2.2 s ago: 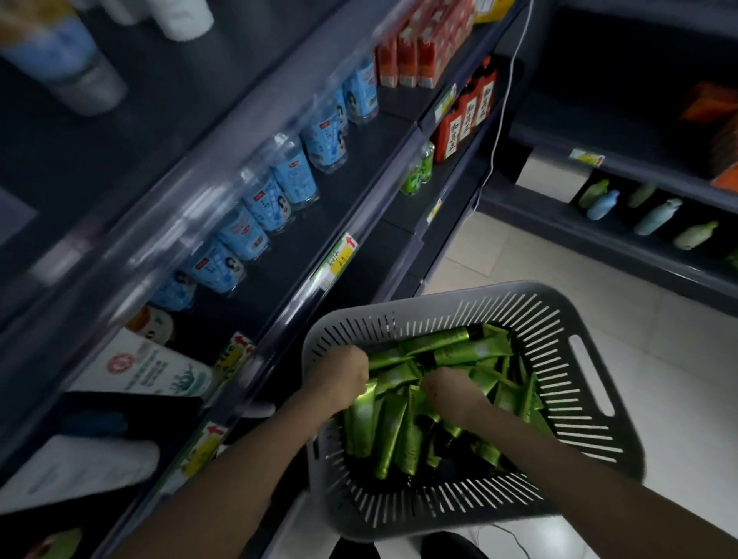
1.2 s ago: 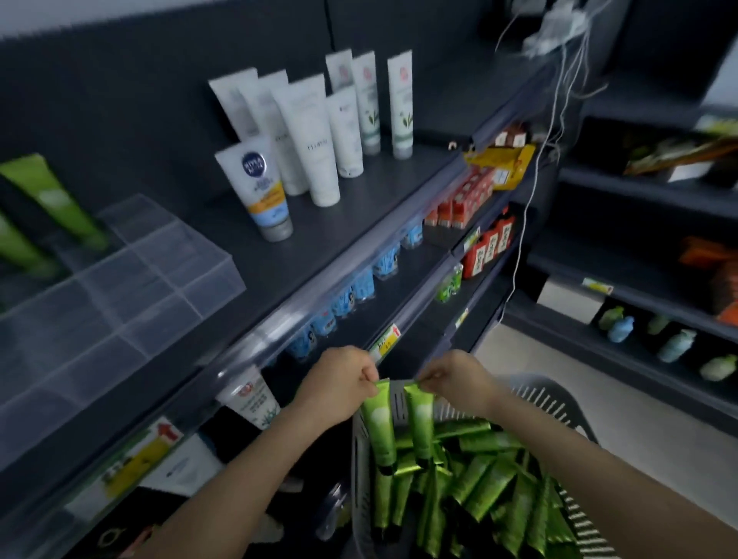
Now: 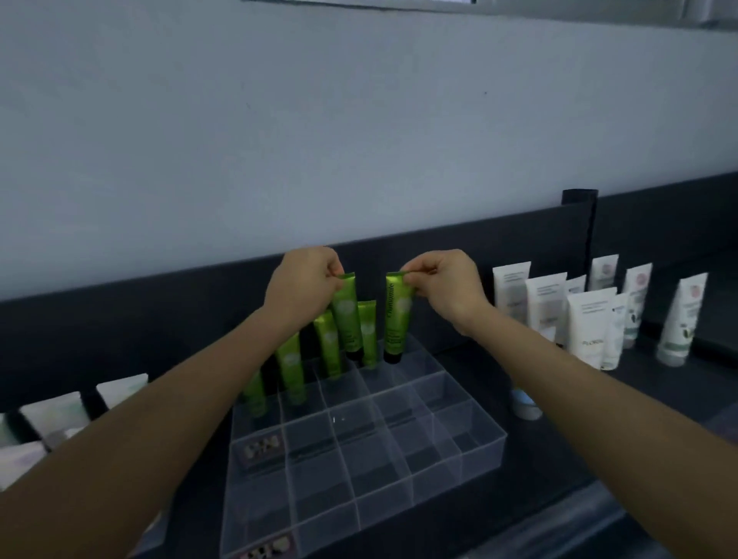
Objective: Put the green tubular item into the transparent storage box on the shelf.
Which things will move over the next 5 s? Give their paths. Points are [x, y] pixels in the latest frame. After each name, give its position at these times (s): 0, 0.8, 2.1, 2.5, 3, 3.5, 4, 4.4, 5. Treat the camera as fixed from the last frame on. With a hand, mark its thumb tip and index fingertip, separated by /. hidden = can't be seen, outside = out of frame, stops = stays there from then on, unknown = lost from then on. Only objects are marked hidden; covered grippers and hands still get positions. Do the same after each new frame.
green tube with black cap: [347, 313] [330, 347] [340, 348] stops
green tube with black cap: [397, 315] [366, 341] [371, 347] stops
green tube with black cap: outside outside outside outside outside outside outside outside [521, 425]
green tube with black cap: outside outside outside outside outside outside outside outside [614, 468]
left hand: [338, 278]/[340, 280] [327, 311]/[327, 314] outside/[618, 539] outside outside outside outside outside [490, 367]/[500, 356]
right hand: [405, 281]/[400, 279] [369, 311]/[366, 310] outside outside outside outside outside outside [587, 382]/[587, 389]

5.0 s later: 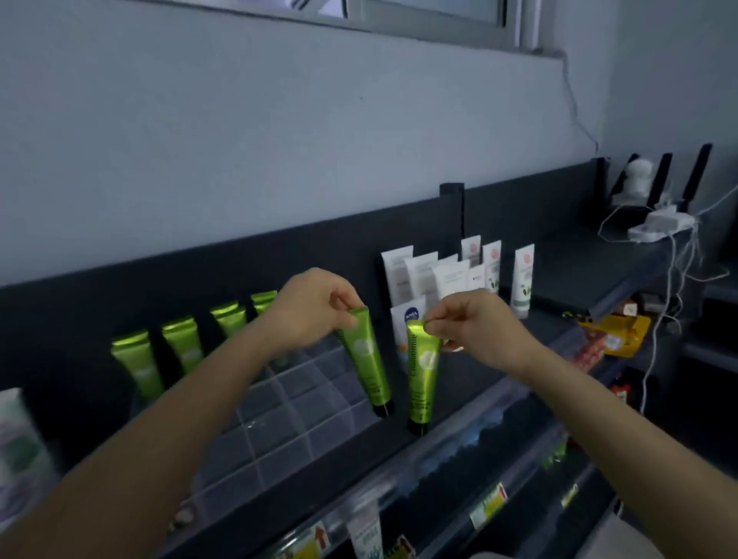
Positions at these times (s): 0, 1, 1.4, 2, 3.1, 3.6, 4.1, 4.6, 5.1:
green tube with black cap: [367, 360] [253, 298] [267, 291] [305, 312] [299, 309] stops
green tube with black cap: [422, 375] [293, 305] [296, 289] stops
left hand: [355, 325]/[362, 315] [240, 268]/[248, 261] [253, 262]/[261, 255] [299, 277]/[305, 281] [431, 397]/[418, 366] outside outside outside outside
right hand: [428, 327]/[425, 331] [301, 283]/[298, 285] [310, 272]/[312, 264] [340, 280]/[341, 273] [485, 418]/[478, 404] outside outside outside outside

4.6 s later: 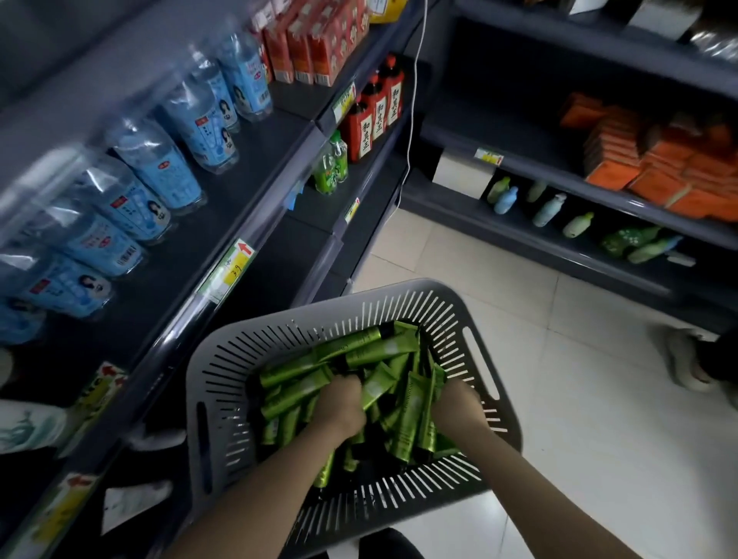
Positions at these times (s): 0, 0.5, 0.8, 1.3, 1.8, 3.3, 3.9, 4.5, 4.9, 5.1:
green tube with black cap: [376, 386] [341, 372] [322, 356] [165, 264] hidden outside outside stops
green tube with black cap: [430, 413] [421, 403] [389, 376] [253, 287] hidden outside outside stops
left hand: [351, 413]/[356, 404] [337, 410]/[329, 392] [330, 394]/[315, 371] [190, 293]/[154, 285] unknown
right hand: [441, 403]/[440, 410] [412, 409]/[420, 411] [376, 386]/[393, 394] [214, 285]/[260, 312] unknown

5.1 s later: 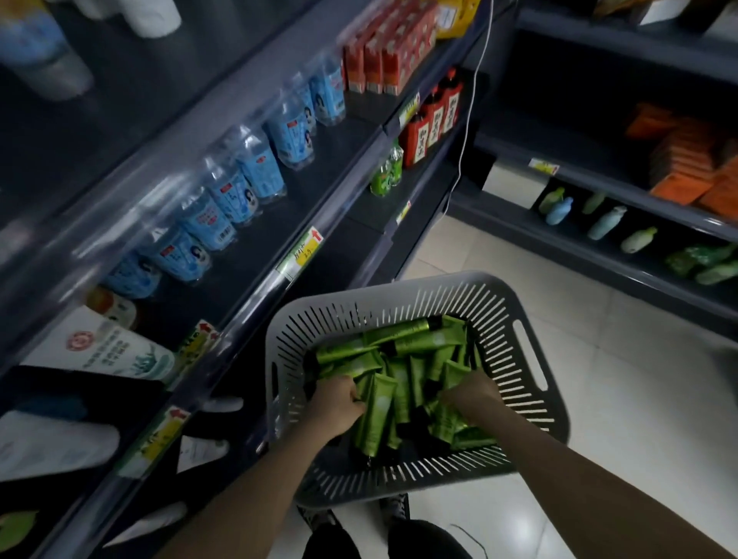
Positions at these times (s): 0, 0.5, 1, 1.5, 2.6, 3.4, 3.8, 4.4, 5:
green tube with black cap: [376, 414] [382, 406] [372, 390] [274, 294] outside outside outside stops
green tube with black cap: [450, 399] [457, 384] [443, 366] [354, 283] outside outside outside stops
left hand: [365, 404]/[358, 407] [386, 426]/[373, 422] [377, 412]/[370, 405] [296, 304]/[279, 299] outside outside outside [299, 358]/[291, 334] [361, 400]/[355, 406]
right hand: [438, 393]/[459, 398] [450, 379]/[459, 392] [430, 366]/[444, 374] [338, 279]/[367, 295] outside outside outside [397, 335]/[402, 346] [476, 394]/[462, 385]

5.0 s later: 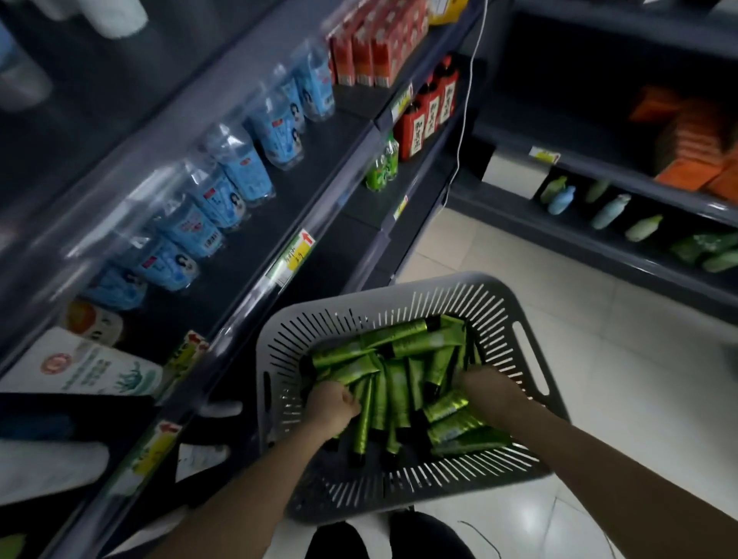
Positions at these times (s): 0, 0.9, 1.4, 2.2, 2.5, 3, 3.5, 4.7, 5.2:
green tube with black cap: hidden [363, 390] [312, 328] hidden hidden outside outside outside outside
green tube with black cap: [447, 405] [438, 392] [376, 288] hidden hidden hidden outside outside outside
left hand: [358, 405]/[352, 412] [366, 389]/[363, 381] [309, 304]/[301, 308] unknown
right hand: [476, 397]/[462, 387] [454, 380]/[450, 371] [394, 259]/[403, 262] unknown

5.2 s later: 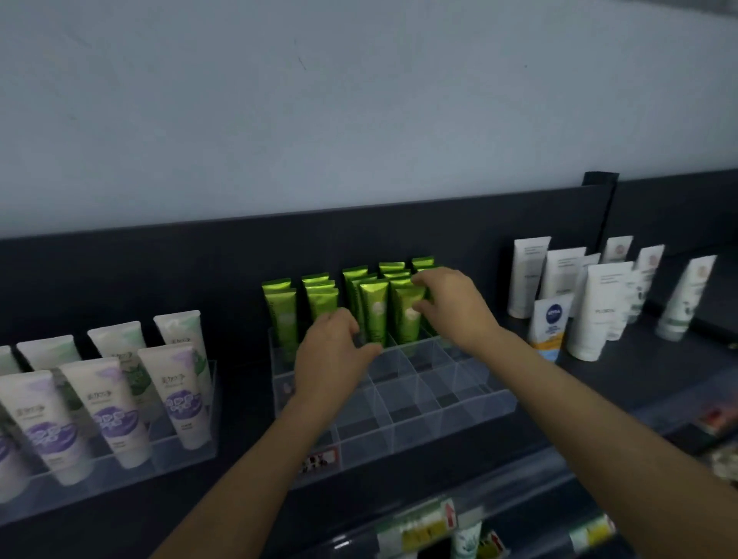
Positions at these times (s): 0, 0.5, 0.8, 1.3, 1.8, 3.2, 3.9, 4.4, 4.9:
green tube with black cap: hidden outside outside outside outside [529, 416] [291, 313] [287, 332] [287, 329]
green tube with black cap: hidden hidden outside outside outside [664, 458] [389, 306] [377, 310] [381, 321]
left hand: [379, 340]/[355, 333] [598, 515]/[587, 495] outside outside outside [590, 436]/[558, 412] [313, 317]/[290, 304] [306, 336]/[282, 329] [306, 333]/[254, 299]
right hand: [414, 301]/[414, 277] outside/[656, 545] outside outside outside [634, 415]/[636, 413] [387, 289]/[393, 290] [367, 292]/[370, 275] [378, 299]/[380, 284]

